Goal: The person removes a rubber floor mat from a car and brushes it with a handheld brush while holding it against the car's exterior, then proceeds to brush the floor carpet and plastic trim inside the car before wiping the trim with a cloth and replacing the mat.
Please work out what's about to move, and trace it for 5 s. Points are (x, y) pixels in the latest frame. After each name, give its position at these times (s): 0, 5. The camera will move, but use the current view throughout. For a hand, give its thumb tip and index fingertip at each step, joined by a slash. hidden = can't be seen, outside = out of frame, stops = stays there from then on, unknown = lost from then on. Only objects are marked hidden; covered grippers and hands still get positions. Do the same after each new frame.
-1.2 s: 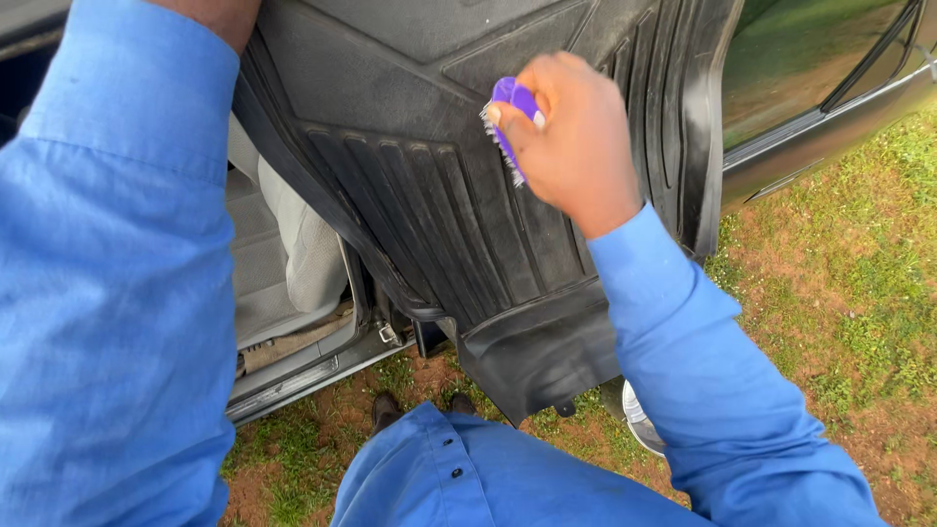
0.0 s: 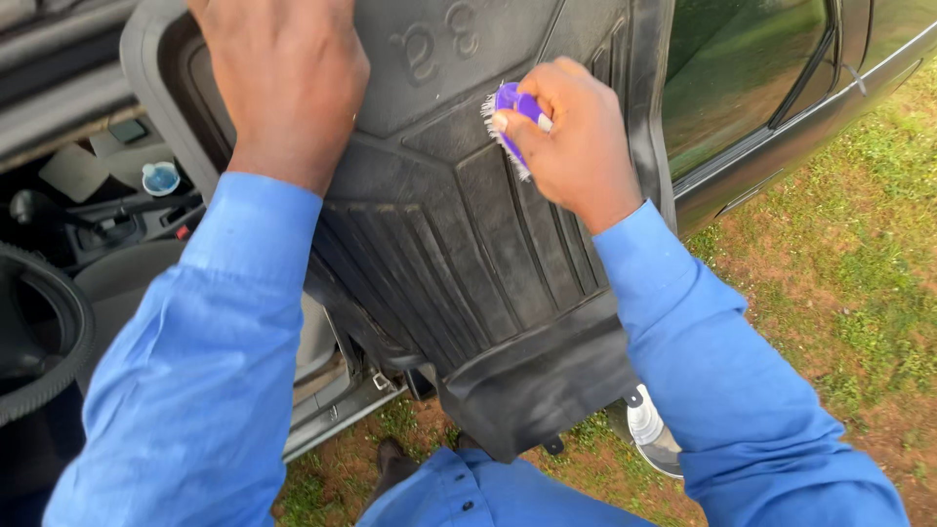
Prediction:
black rubber floor mat: (461, 161) (459, 214)
purple scrub brush: (511, 122) (548, 236)
left hand: (316, 19)/(334, 3) (464, 91)/(440, 61)
right hand: (509, 136)/(530, 126) (544, 254)/(560, 247)

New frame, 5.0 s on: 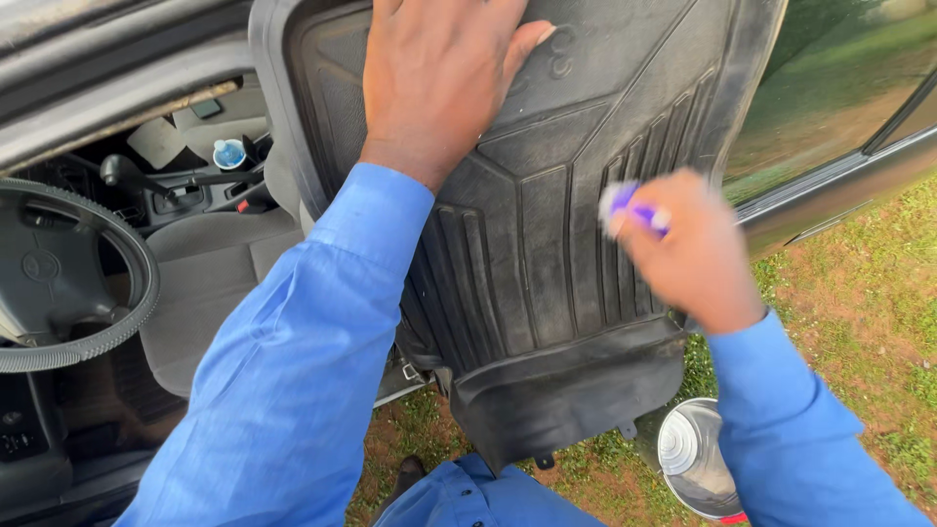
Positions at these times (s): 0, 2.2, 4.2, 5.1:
black rubber floor mat: (527, 190) (524, 195) (718, 297) hidden
purple scrub brush: (627, 209) (639, 111) (527, 453) (138, 241)
left hand: (537, 35)/outside (531, 34)/(482, 28) (491, 259)/(503, 182) outside/(90, 251)
right hand: (621, 230)/(641, 222) (626, 138)/(647, 134) (540, 402)/(472, 422) (90, 162)/(137, 163)

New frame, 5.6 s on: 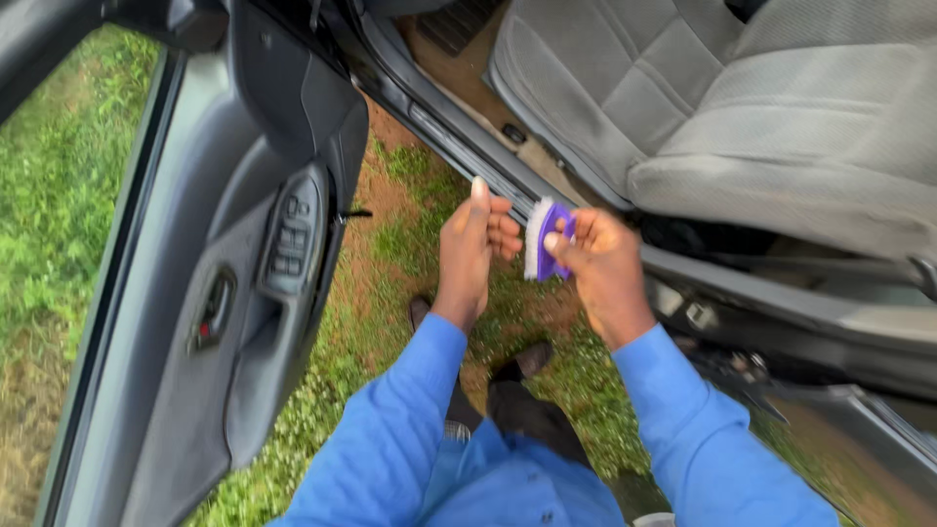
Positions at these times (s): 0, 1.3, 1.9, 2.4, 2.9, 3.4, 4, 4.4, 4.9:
purple scrub brush: (546, 239) (450, 128) (462, 123) (458, 128) (453, 133) (436, 102) (417, 68) (441, 104) (461, 118)
left hand: (477, 202)/(507, 221) (436, 151)/(444, 153) (415, 169)/(423, 177) (429, 160)/(433, 169) (429, 142)/(433, 149) (416, 188)/(418, 189) (439, 147)/(438, 150) (447, 146)/(445, 149) (442, 153)/(441, 158)
right hand: (547, 238)/(558, 224) (431, 109)/(442, 113) (443, 94)/(453, 98) (409, 57)/(410, 50) (431, 110)/(436, 118) (408, 46)/(414, 44) (403, 57)/(409, 55) (423, 96)/(431, 104) (459, 112)/(459, 111)

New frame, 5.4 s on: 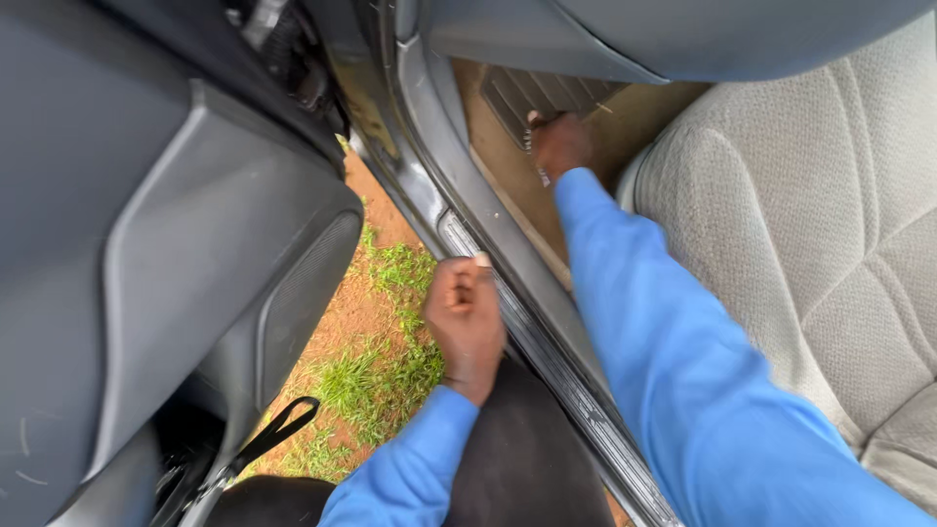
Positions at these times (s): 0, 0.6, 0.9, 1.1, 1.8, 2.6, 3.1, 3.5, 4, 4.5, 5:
purple scrub brush: (534, 151) (513, 165) (523, 178) (533, 192) (544, 204) (459, 194) (578, 364) (601, 379) (371, 125) (447, 241) (473, 208)
left hand: (485, 261)/(484, 273) (425, 215)/(437, 227) (491, 180)/(485, 166) (462, 197)/(463, 198) (467, 230)/(466, 234) (409, 264)/(393, 244) (450, 244)/(448, 243) (449, 255)/(444, 254) (388, 267)/(386, 266) (429, 251)/(430, 246) (503, 262)/(495, 263)
right hand: (528, 110)/(544, 121) (500, 124)/(517, 130) (510, 133)/(523, 141) (532, 138)/(544, 166) (524, 176)/(532, 181) (455, 201)/(465, 191) (567, 382)/(584, 385) (590, 383)/(608, 387) (363, 133)/(377, 122) (442, 253)/(443, 248) (548, 190)/(561, 195)

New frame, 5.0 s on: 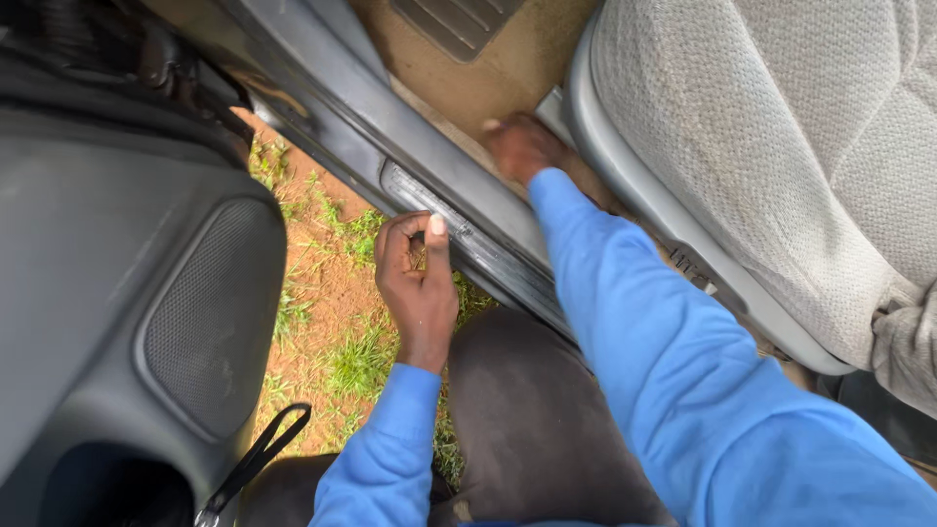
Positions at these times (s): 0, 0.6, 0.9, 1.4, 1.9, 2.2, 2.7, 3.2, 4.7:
purple scrub brush: (401, 167) (424, 117) (417, 103) (407, 85) (398, 69) (421, 84) (388, 83) (348, 83) (597, 342)
left hand: (439, 223)/(433, 225) (309, 197)/(319, 200) (349, 204)/(346, 209) (352, 167)/(352, 177) (346, 186)/(349, 193) (342, 185)/(343, 193) (302, 225)/(294, 222) (299, 244)/(306, 250) (443, 300)/(438, 300)
right hand: (490, 124)/(507, 125) (401, 57)/(425, 85) (431, 56)/(439, 77) (450, 55)/(463, 68) (385, 33)/(404, 40) (367, 40)/(381, 72) (452, 68)/(466, 66) (287, 21)/(333, 33) (595, 345)/(613, 354)

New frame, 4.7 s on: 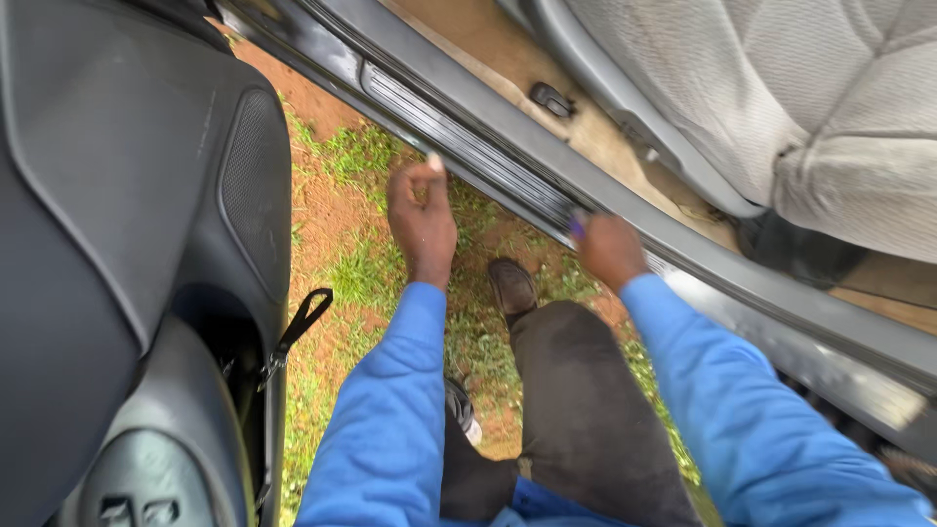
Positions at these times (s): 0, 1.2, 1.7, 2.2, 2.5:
purple scrub brush: (577, 227) (335, 44) (415, 80) (488, 114) hidden
left hand: (441, 172)/(436, 176) (417, 244)/(400, 236) (457, 282)/(440, 273) (465, 270)/(451, 262) (494, 278)/(465, 257)
right hand: (575, 228)/(591, 237) (349, 82)/(358, 82) (608, 337)/(613, 339) (488, 130)/(498, 121) (637, 357)/(641, 356)

